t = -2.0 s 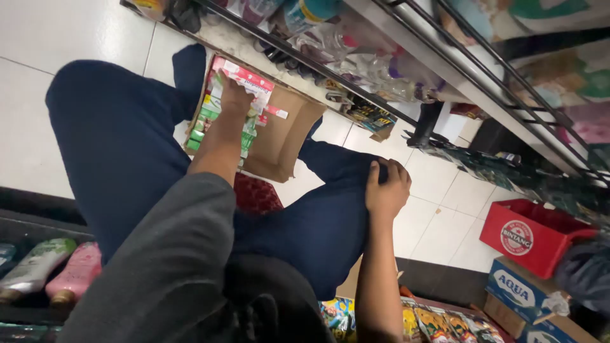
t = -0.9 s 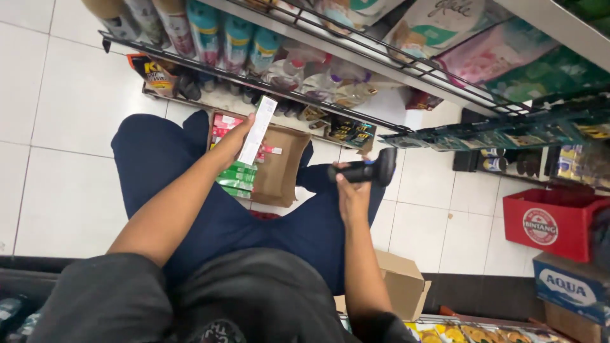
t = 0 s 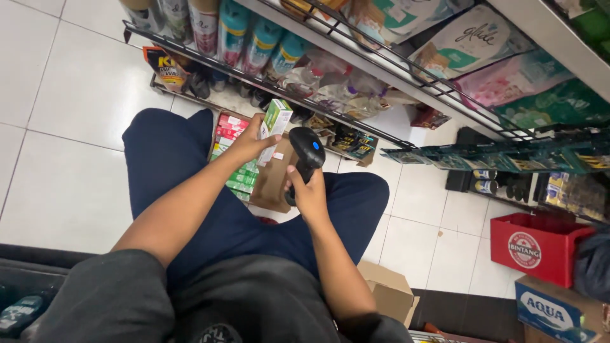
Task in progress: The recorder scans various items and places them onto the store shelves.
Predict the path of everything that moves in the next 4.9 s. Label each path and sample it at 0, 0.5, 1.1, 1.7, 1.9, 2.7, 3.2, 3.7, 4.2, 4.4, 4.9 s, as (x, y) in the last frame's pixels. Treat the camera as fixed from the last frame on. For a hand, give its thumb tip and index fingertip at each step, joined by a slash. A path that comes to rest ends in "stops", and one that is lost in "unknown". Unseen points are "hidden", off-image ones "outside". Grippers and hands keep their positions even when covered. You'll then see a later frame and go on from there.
large green and white Pepsodent Herbal toothpaste box: (274, 131) (282, 131) (305, 142) (309, 128) (342, 108) (415, 125) (362, 151) (382, 92) outside outside outside
black handheld barcode scanner: (304, 159) (379, 153) (395, 109) (402, 139) stops
left hand: (280, 138)/(272, 119) (289, 130)/(283, 119) (306, 144)/(291, 100) (300, 126)/(277, 80) (330, 110)/(292, 36) (355, 123)/outside (262, 217)/(291, 114) (284, 183)/(267, 122) (306, 88)/(227, 31) outside outside
right hand: (289, 166)/(295, 160) (364, 162)/(377, 151) (387, 109)/(394, 112) (333, 179)/(363, 145) (334, 186)/(370, 138) (426, 203)/(466, 164) (479, 152)/(458, 106) (468, 115)/(498, 32) (486, 78)/outside (509, 11)/outside outside

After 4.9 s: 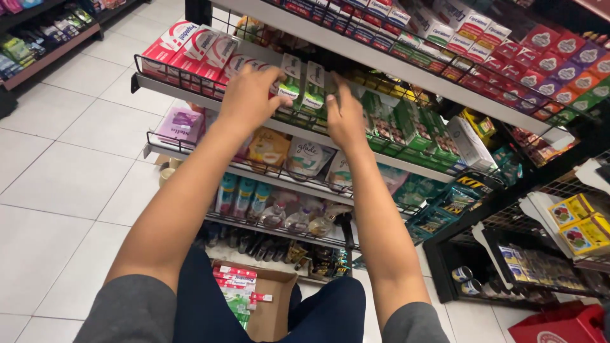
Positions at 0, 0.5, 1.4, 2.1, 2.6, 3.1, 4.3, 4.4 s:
left hand: (292, 103)/(282, 75) (299, 101)/(300, 76) (300, 104)/(301, 74) (300, 104)/(296, 71) (298, 103)/(281, 79) (284, 161)/(280, 142) (226, 278)/(220, 269) (227, 276)/(219, 268)
right hand: (333, 96)/(336, 72) (325, 97)/(330, 83) (324, 94)/(328, 79) (323, 95)/(327, 81) (324, 91)/(330, 78) (349, 170)/(336, 167) (242, 330)/(242, 319) (241, 333)/(241, 325)

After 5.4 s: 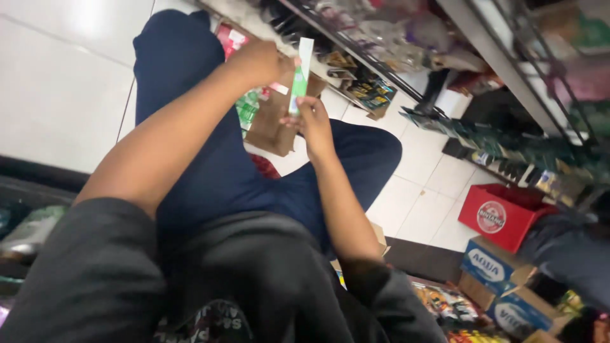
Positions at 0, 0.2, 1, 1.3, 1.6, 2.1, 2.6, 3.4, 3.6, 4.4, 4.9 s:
black handheld barcode scanner: (434, 91) (434, 91) (459, 128) (424, 161) (348, 132) (325, 147) (388, 135) (462, 100) (471, 117) stops
slim green, white and yellow Pepsodent toothpaste box: (300, 78) (317, 97) (308, 98) (312, 90) (310, 80) (310, 76) (313, 78) (327, 88) (328, 88) (339, 96) (328, 99)
left hand: (301, 69)/(280, 72) (327, 102)/(319, 92) (314, 77)/(319, 93) (318, 85)/(316, 81) (316, 77)/(310, 67) (317, 74)/(310, 64) (316, 69)/(318, 69) (322, 76)/(326, 51) (321, 78)/(323, 44) (312, 71)/(322, 59) (299, 72)/(311, 58)
right hand: (299, 100)/(297, 102) (321, 128)/(314, 119) (430, 141)/(436, 129) (395, 154)/(407, 146) (339, 146)/(348, 130) (328, 161)/(329, 137) (362, 148)/(379, 132) (439, 103)/(460, 99) (433, 123)/(451, 123) (354, 122)/(363, 110) (340, 131)/(354, 127)

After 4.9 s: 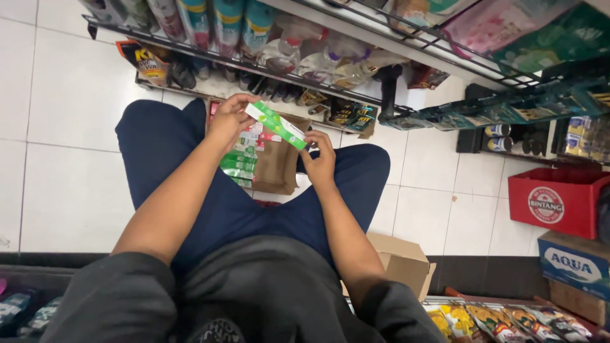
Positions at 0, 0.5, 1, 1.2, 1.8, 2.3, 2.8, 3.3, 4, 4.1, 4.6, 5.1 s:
slim green, white and yellow Pepsodent toothpaste box: (277, 126) (275, 129) (276, 127) (276, 127) (277, 126) (271, 138) (368, 84) outside outside outside outside outside
left hand: (248, 114)/(252, 100) (249, 114)/(244, 110) (248, 113)/(244, 110) (249, 117)/(248, 109) (253, 115)/(255, 102) (263, 121)/(260, 93) (317, 135)/(338, 55) outside outside outside outside outside
right hand: (299, 148)/(306, 140) (299, 153)/(301, 148) (301, 152)/(302, 149) (302, 149)/(304, 146) (299, 151)/(304, 138) (274, 181)/(286, 150) (336, 148)/(356, 142) outside outside outside outside outside

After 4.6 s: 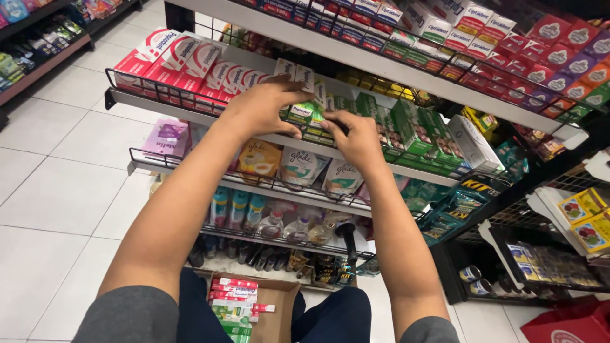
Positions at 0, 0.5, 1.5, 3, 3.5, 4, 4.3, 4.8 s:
black handheld barcode scanner: (348, 240) (348, 240) (348, 240) (348, 240) (348, 240) (348, 240) (348, 240) (360, 250)
green Closeup toothpaste box: hidden hidden hidden outside outside (252, 323) (292, 312) (288, 297)
left hand: (298, 140)/(313, 95) (294, 141)/(311, 96) (244, 243)/(254, 239) unknown
right hand: (323, 123)/(326, 115) (320, 125)/(324, 112) (356, 250)/(337, 243) outside/(257, 335) outside (264, 326)/(268, 315) (301, 303)/(302, 306) (373, 257)/(363, 263)

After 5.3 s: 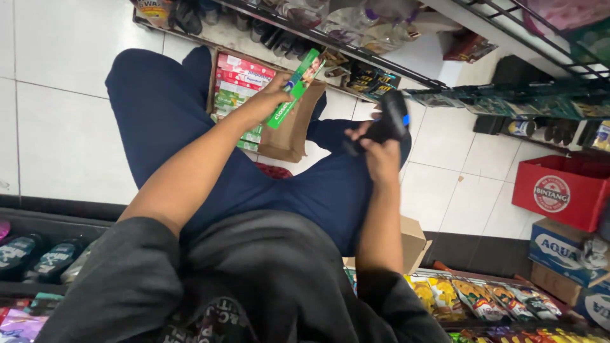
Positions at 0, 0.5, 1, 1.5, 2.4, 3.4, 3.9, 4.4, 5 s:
black handheld barcode scanner: (385, 124) (314, 131) (335, 119) (347, 115) (435, 56) (540, 128) outside stops
green Closeup toothpaste box: (295, 89) (295, 81) (291, 80) (297, 94) (321, 98) (493, 78) outside outside outside
left hand: (290, 97)/(296, 81) (290, 94)/(291, 71) (285, 73)/(296, 81) (292, 83)/(302, 92) (309, 118)/(314, 92) (456, 111)/(493, 59) outside outside outside
right hand: (363, 142)/(370, 118) (319, 151)/(324, 133) (333, 140)/(340, 120) (342, 135)/(351, 117) (416, 59)/(428, 61) (573, 126)/(574, 74) (577, 209)/outside outside outside

